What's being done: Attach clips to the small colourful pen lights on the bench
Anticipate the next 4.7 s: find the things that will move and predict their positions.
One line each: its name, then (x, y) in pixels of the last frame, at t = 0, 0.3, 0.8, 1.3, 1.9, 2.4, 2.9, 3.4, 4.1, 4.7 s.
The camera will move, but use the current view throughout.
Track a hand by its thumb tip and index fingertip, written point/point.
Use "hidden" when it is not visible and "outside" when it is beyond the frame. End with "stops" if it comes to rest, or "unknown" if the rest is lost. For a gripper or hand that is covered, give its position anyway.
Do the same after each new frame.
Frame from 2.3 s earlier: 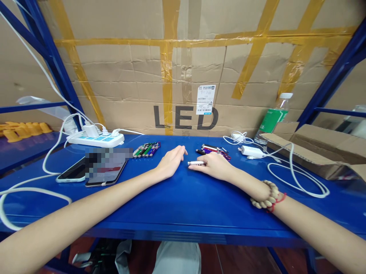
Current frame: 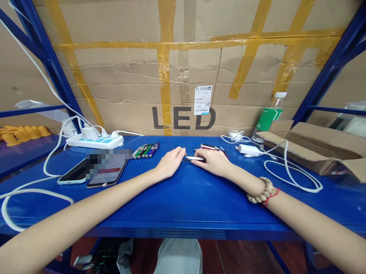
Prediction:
silver pen light: (195, 158) (197, 157) (201, 152) hidden hidden hidden hidden hidden hidden hidden
purple pen light: (154, 150) (154, 150) (153, 150) (188, 162) (193, 161) (193, 160) (196, 161) stops
left hand: (185, 148)/(186, 158) (184, 158)/(180, 155) (175, 156)/(168, 150) (188, 164)/(197, 164) (188, 161)/(187, 161) (190, 160)/(185, 162) (189, 157)/(187, 160) (187, 161)/(186, 161) (186, 161)/(186, 162) (180, 146)/(183, 150)
right hand: (193, 160)/(196, 160) (196, 157)/(201, 157) (201, 153)/(203, 152) (198, 153)/(196, 154) (192, 164)/(189, 162) (192, 159)/(193, 161) (193, 163)/(195, 165) (194, 162)/(190, 162) (192, 162)/(188, 160) (191, 159)/(187, 160)

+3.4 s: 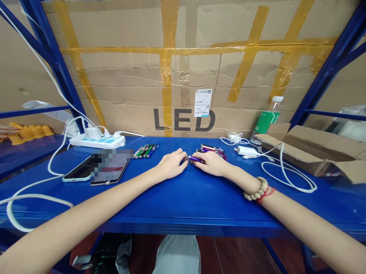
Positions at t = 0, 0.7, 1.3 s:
left hand: (188, 161)/(187, 161) (187, 161)/(186, 162) (181, 147)/(183, 151)

